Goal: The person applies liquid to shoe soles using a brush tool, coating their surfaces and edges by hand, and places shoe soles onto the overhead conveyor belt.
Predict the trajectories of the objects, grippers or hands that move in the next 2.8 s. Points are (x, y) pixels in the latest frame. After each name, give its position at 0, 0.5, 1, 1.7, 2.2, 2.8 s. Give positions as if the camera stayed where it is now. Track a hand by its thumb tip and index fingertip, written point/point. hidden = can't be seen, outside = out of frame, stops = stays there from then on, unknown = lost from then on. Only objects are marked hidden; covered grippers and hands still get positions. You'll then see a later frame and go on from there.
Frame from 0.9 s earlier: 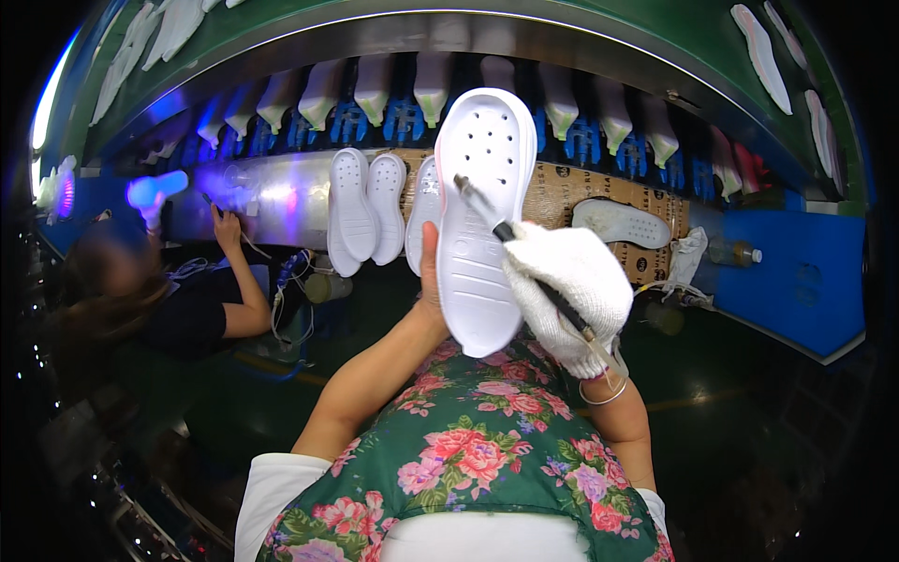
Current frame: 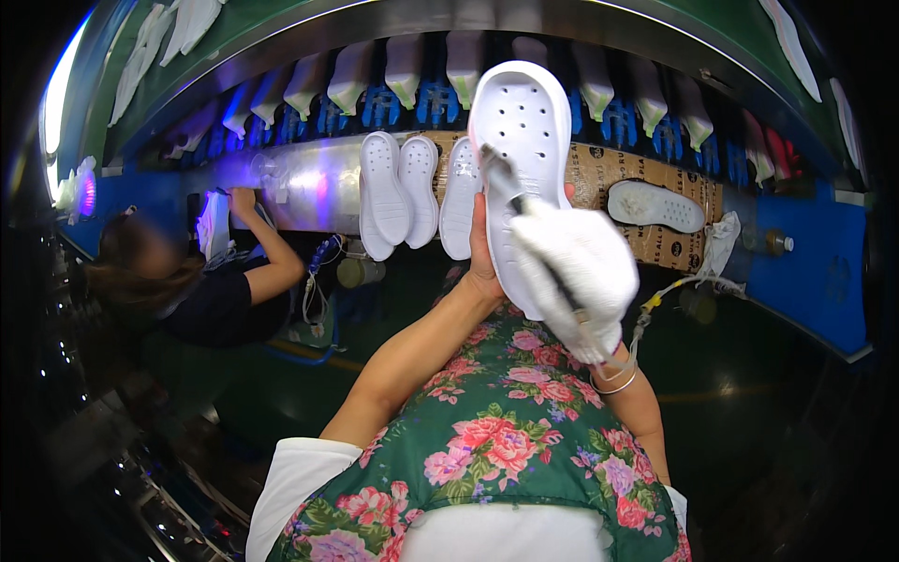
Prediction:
white perforated shoe sole: (520, 185) (496, 162) (496, 144) (558, 161) (529, 192) (492, 189)
black brush tool with feed tube: (541, 242) (557, 263) (572, 309) (544, 308) (599, 235) (582, 254)
left hand: (462, 191)/(542, 168) (438, 174)/(533, 153) (422, 154)/(553, 167) (461, 128)/(574, 147) (481, 171)/(551, 175) (454, 187)/(498, 182)
right hand: (532, 245)/(530, 228) (538, 272)/(533, 252) (524, 303)/(523, 289) (522, 320)/(518, 302) (580, 230)/(580, 213) (570, 252)/(574, 236)

